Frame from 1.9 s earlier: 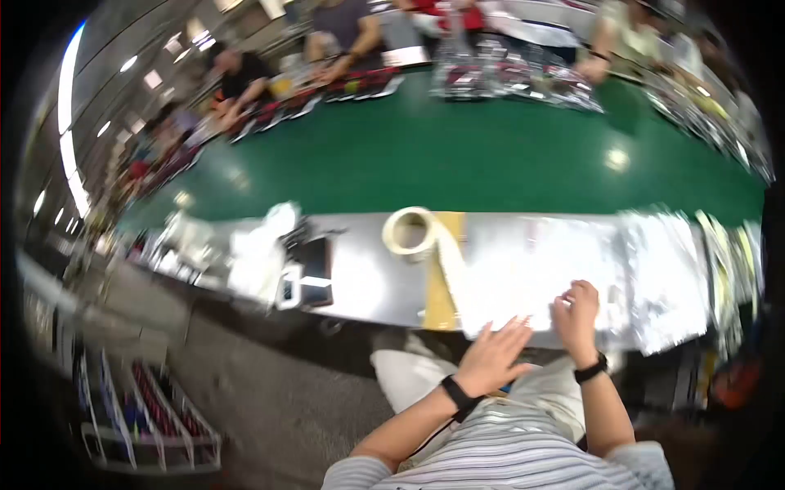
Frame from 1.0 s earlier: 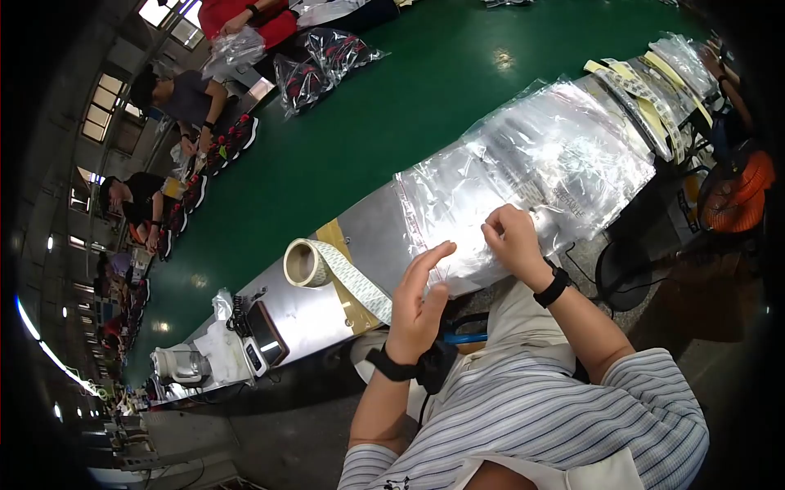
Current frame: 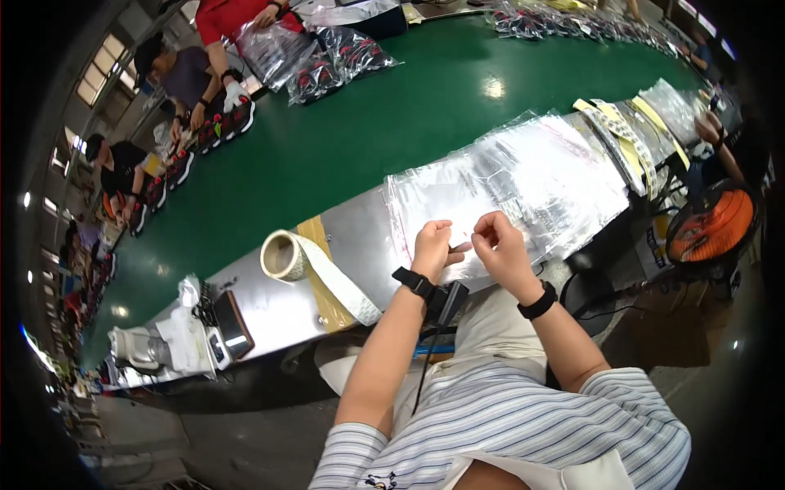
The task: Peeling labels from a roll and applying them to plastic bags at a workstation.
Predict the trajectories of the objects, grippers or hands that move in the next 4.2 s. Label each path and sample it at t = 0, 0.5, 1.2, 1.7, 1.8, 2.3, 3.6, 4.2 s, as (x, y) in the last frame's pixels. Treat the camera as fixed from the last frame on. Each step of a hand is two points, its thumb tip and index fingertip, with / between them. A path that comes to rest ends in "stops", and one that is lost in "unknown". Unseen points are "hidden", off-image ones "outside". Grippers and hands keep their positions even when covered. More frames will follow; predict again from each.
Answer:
clear plastic bag: (451, 217) (478, 215) (556, 175) stops
left hand: (446, 229)/(451, 224) (415, 234)/(448, 241) (398, 320)/(398, 316) (391, 317)/(396, 311) (386, 321)/(394, 317) (321, 265)/(335, 256) (391, 307)/(389, 288) (447, 326)/(424, 287)
right hand: (478, 234)/(482, 229) (463, 288)/(458, 245) (614, 219)/(624, 212) (401, 284)/(393, 264) (395, 298)/(389, 281) (412, 321)/(404, 309) (430, 294)/(426, 282) (444, 246)/(448, 239)

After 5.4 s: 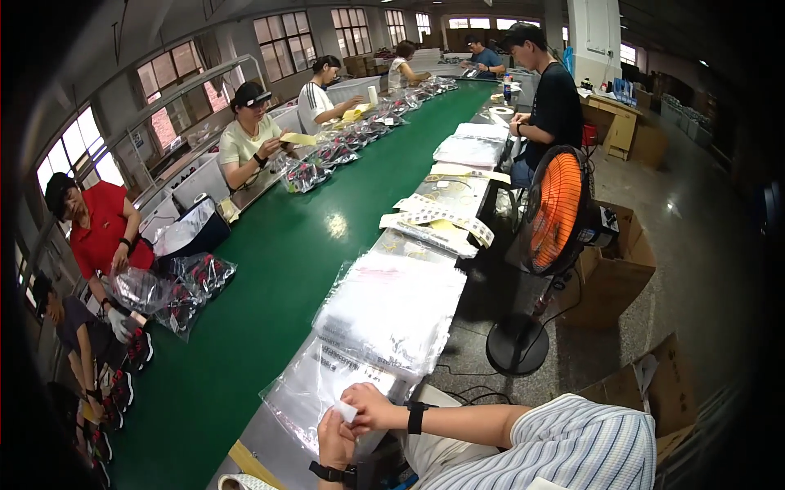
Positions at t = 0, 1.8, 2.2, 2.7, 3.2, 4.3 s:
clear plastic bag: (335, 392) (387, 311) (384, 319) stops
left hand: (337, 415)/(350, 403) outside outside outside outside (339, 484)/(328, 470)
right hand: (347, 419)/(348, 411) (455, 289)/(456, 293) (460, 299)/(466, 293) outside/(345, 485) outside (329, 433)/(330, 412)

